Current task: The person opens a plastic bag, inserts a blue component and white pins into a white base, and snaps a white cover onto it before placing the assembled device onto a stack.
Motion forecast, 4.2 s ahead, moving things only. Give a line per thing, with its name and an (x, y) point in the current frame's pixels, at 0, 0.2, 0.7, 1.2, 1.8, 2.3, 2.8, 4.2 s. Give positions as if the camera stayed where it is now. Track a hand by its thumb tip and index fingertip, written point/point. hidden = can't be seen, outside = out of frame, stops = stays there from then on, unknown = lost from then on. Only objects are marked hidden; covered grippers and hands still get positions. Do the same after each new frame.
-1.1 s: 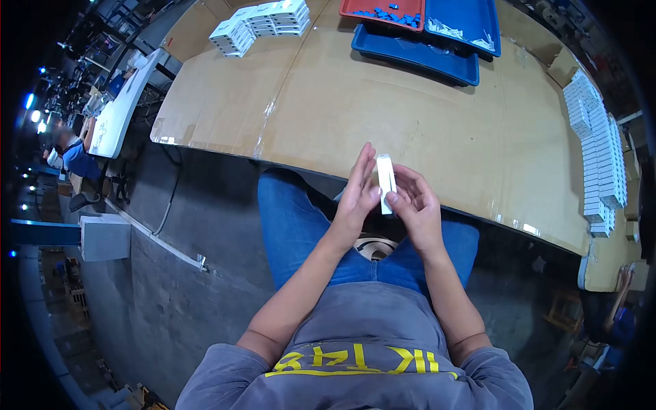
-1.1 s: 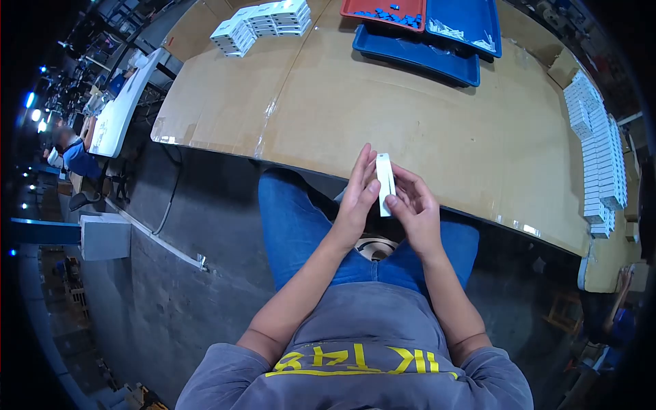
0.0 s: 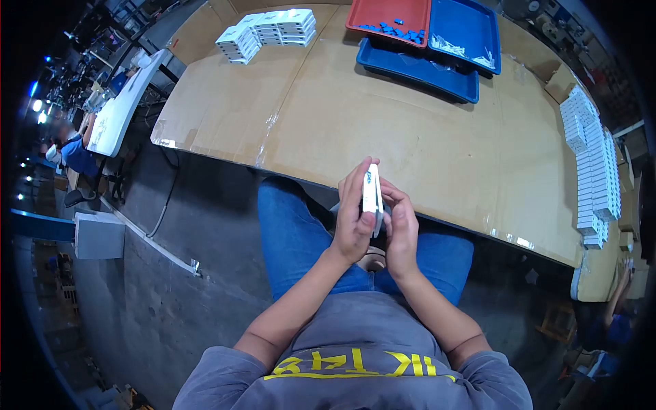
white plastic device (base with cover): (372, 197) (375, 198) (371, 207) (367, 221) (361, 193) (380, 217) (395, 198) (371, 191)
left hand: (376, 217)/(359, 158) (384, 221)/(365, 159) (375, 226)/(365, 177) (358, 244)/(365, 188) (349, 199)/(361, 168) (358, 187)/(392, 193) (370, 195)/(391, 187) (369, 188)/(379, 186)
right hand: (397, 203)/(383, 187) (383, 200)/(377, 193) (372, 211)/(378, 183) (373, 224)/(372, 195) (364, 228)/(379, 181) (367, 247)/(374, 198) (417, 210)/(400, 175) (381, 213)/(382, 192)

